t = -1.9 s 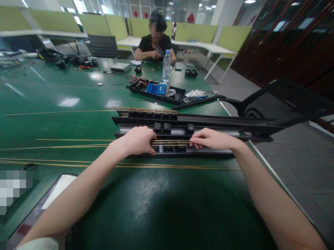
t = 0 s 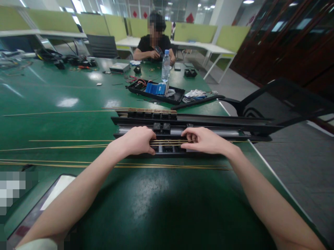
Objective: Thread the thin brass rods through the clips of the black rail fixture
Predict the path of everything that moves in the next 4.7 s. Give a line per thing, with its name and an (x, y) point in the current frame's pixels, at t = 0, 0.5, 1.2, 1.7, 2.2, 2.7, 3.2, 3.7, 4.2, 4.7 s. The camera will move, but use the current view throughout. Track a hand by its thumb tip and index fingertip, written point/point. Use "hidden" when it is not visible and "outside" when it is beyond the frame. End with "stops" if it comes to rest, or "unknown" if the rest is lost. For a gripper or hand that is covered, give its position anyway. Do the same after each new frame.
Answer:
right hand: (182, 147)/(182, 139) (182, 139)/(190, 146) (184, 139)/(191, 147) (187, 140)/(193, 147) (191, 140)/(196, 147) (196, 141)/(202, 148) (202, 141)/(206, 148) (203, 140)/(204, 145) stops

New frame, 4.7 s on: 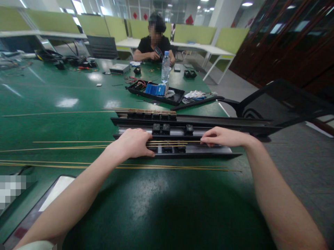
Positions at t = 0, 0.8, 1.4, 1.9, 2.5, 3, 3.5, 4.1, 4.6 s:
thin brass rod: (165, 142) (164, 142) (163, 142) (162, 141) (161, 141) (161, 141) (160, 141) stops
left hand: (156, 154)/(150, 142) (156, 154)/(148, 141) (156, 154)/(146, 142) (156, 155)/(145, 143) (156, 154)/(144, 144) stops
right hand: (201, 141)/(203, 146) (200, 139)/(202, 144) (184, 140)/(191, 148) (183, 141)/(190, 148) (184, 141)/(190, 148) (187, 141)/(193, 148) (192, 141)/(196, 148) (194, 142)/(199, 149) (196, 142)/(201, 149)

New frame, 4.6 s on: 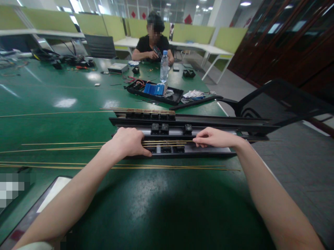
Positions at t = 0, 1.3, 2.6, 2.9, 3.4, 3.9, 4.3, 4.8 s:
thin brass rod: (156, 142) (158, 141) (159, 142) (160, 142) (160, 142) (160, 142) (160, 142) (163, 142)
left hand: (154, 154)/(139, 144) (154, 154)/(145, 141) (158, 155)/(152, 143) stops
right hand: (194, 142)/(199, 148) (194, 136)/(197, 143) (185, 141)/(192, 147) (186, 140)/(192, 147) (190, 141)/(195, 148) (195, 143)/(199, 149) (200, 143)/(203, 148) (204, 143)/(207, 148)

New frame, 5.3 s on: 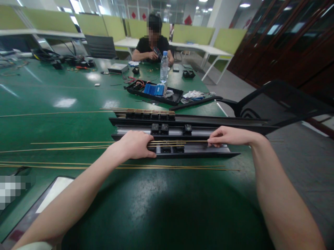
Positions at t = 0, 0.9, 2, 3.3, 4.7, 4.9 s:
right hand: (210, 143)/(212, 147) (206, 135)/(205, 138) (179, 140)/(188, 146) (183, 141)/(189, 148) (200, 142)/(201, 147) (202, 142)/(203, 146)

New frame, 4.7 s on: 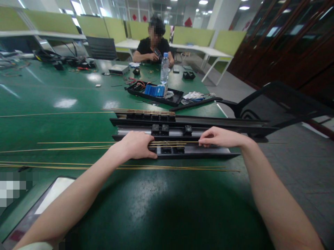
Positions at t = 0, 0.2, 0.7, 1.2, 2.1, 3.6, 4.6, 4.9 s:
right hand: (200, 143)/(201, 147) (202, 143)/(203, 147) (208, 143)/(208, 147) (213, 144)/(211, 146) (216, 144)/(215, 145) (185, 141)/(190, 147) (183, 142)/(189, 148) (182, 142)/(189, 148)

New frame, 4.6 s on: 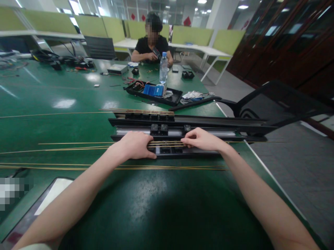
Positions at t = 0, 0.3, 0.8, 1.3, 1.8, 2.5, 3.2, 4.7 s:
right hand: (181, 142)/(187, 148) (180, 141)/(187, 148) (178, 141)/(185, 147) (178, 141)/(185, 147) (179, 141)/(186, 147) (182, 140)/(188, 147) (186, 140)/(194, 147) (196, 141)/(203, 144)

